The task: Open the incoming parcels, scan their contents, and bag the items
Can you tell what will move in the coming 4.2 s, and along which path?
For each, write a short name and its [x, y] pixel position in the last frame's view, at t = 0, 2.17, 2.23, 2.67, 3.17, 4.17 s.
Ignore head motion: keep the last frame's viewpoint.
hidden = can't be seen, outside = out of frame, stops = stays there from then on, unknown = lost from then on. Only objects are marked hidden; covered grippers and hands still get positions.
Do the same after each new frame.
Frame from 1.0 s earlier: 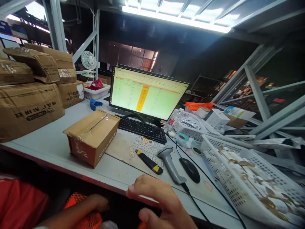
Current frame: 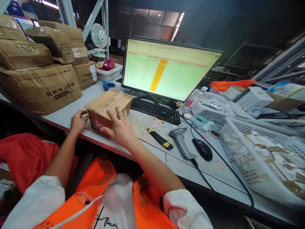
small cardboard box with shipping labels: [108, 109] hidden [108, 113] [121, 105] [128, 114] [126, 114]
gray handheld barcode scanner: [181, 142] [181, 142] [181, 142] [181, 142] [181, 142] [159, 135]

